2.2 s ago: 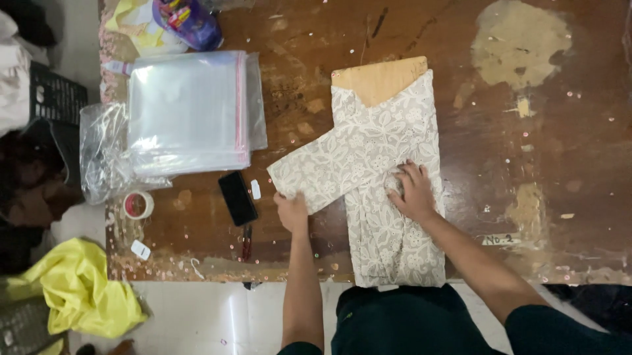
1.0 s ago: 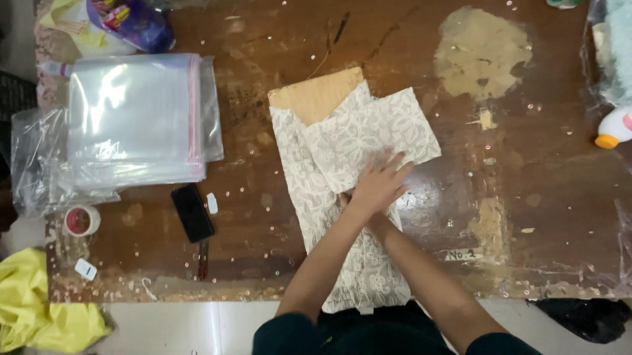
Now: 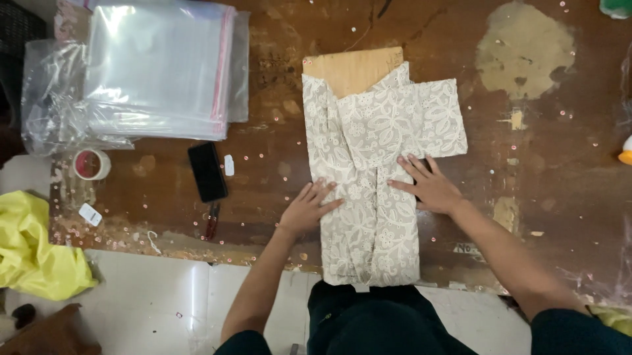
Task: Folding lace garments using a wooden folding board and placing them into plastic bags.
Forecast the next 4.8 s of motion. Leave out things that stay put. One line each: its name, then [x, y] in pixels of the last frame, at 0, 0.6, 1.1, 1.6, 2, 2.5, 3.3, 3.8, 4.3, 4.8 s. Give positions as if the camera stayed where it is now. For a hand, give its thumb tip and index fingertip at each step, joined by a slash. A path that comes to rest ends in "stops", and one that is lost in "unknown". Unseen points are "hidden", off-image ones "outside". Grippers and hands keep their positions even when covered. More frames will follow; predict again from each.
cream lace garment: [367, 177] [357, 169] [360, 205] [366, 198] [362, 192] [367, 183] stops
wooden folding board: [355, 75] [330, 117] [339, 162] [381, 285] [372, 271] [384, 256] [393, 260] stops
left hand: [323, 211]/[342, 199] [314, 194]/[310, 198] [321, 202]/[304, 195] [317, 234]/[322, 224] [316, 224]/[305, 211] [329, 225]/[316, 213] [359, 208]/[361, 188] [363, 215]/[358, 189] stops
right hand: [410, 201]/[391, 181] [403, 181]/[409, 184] [378, 209]/[399, 199] [420, 186]/[413, 180] [416, 202]/[416, 192] [430, 202]/[430, 197] [366, 235]/[363, 236] [359, 225]/[367, 213] [371, 224]/[363, 227] [350, 250]/[354, 254]

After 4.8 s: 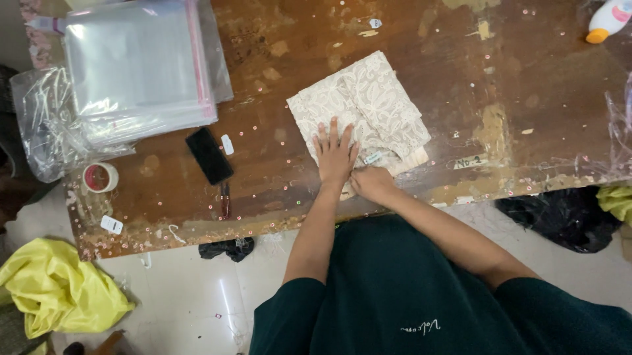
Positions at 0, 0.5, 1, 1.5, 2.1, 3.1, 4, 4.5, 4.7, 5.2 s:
cream lace garment: [358, 116] [358, 113] [358, 113] [362, 110] [365, 111] [360, 122] [371, 137] [366, 139] stops
wooden folding board: [400, 167] [400, 167] [400, 167] [411, 172] [519, 112] [516, 95] stops
left hand: [357, 142]/[350, 123] [360, 141]/[350, 121] [355, 140]/[350, 121] [354, 134]/[351, 118] [343, 145]/[325, 136] [338, 141]/[315, 143] [381, 175]/[385, 156] [199, 76]/[194, 73] [182, 77]/[173, 77] [192, 75]/[187, 75]
right hand: [355, 182]/[360, 186] [373, 189]/[374, 195] [456, 158]/[459, 150] [433, 190]/[429, 195] [541, 151]/[557, 147] [386, 108]/[397, 96] [366, 137]/[385, 129] [359, 130]/[382, 129] [360, 128]/[378, 119] [361, 129]/[375, 123]

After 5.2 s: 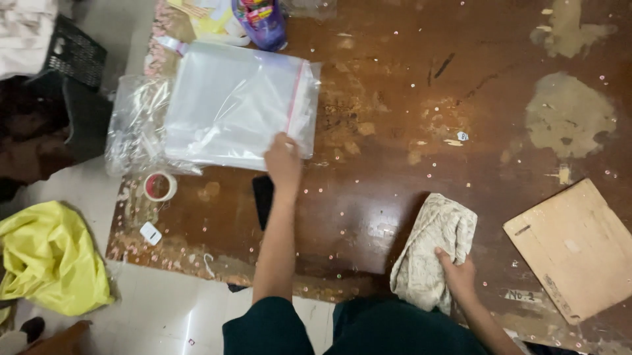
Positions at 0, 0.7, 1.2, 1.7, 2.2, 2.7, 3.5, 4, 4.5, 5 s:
cream lace garment: [434, 250] [485, 299] [503, 303] [487, 305] [444, 268] [468, 286] [447, 273] [453, 267] [452, 269] [443, 249]
clear plastic bag: [240, 106] [377, 241] [384, 230] [433, 252] [447, 269] [471, 275] [446, 267] [449, 262] [451, 263] [443, 249]
left hand: [294, 144]/[290, 142] [428, 291]/[420, 271] [437, 255]/[442, 239] [468, 294]/[484, 286] outside/[532, 354] [450, 280]/[440, 265] [439, 248]/[432, 226] [438, 251]/[439, 229] [445, 258]/[445, 237] [448, 315]/[459, 306]
right hand: [437, 247]/[448, 242] [485, 297]/[498, 285] [497, 307]/[516, 291] [469, 314]/[484, 308] [469, 279]/[473, 275] [462, 282]/[470, 266] [440, 268]/[465, 245] [421, 313]/[422, 290] [452, 311]/[472, 283] [467, 282]/[460, 265]

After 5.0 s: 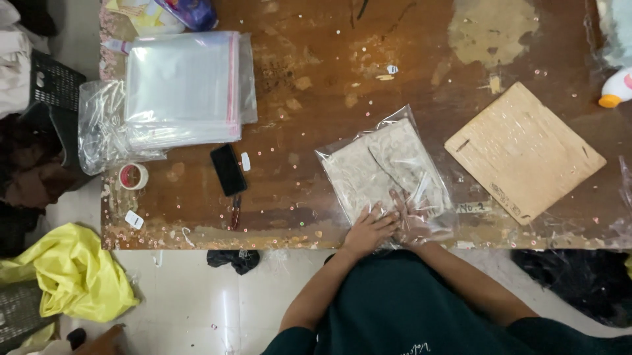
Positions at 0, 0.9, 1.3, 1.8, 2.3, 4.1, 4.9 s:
cream lace garment: [385, 177] [372, 170] [371, 168] [379, 156] [369, 139] [355, 153] [361, 170]
clear plastic bag: [385, 177] [375, 177] [375, 175] [384, 163] [371, 145] [359, 164] [362, 171]
left hand: [395, 234]/[403, 225] [349, 206]/[328, 198] [349, 202]/[347, 207] [399, 194]/[395, 187] [355, 203]/[337, 184] [312, 223]/[314, 203] [326, 215]/[330, 212]
right hand: [415, 205]/[406, 190] [391, 205]/[394, 181] [394, 210]/[393, 188] [411, 197]/[384, 199] [411, 192]/[428, 171] [548, 195]/[554, 190] [419, 195]/[415, 197]

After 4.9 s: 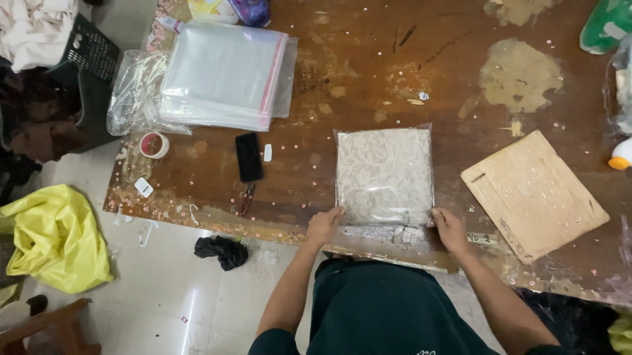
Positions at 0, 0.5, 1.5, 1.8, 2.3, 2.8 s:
cream lace garment: [385, 176] [384, 171] [391, 107] hidden hidden hidden
clear plastic bag: [385, 177] [384, 172] [391, 109] hidden hidden hidden
left hand: [342, 213]/[344, 211] [351, 204]/[348, 200] [377, 178]/[384, 178] [375, 155]/[383, 159] [395, 183]/[399, 181] [417, 240]/[417, 235]
right hand: [434, 211]/[429, 213] [406, 229]/[416, 202] [381, 153]/[391, 156] [436, 13]/outside [394, 226]/[391, 206] [406, 247]/[406, 228]

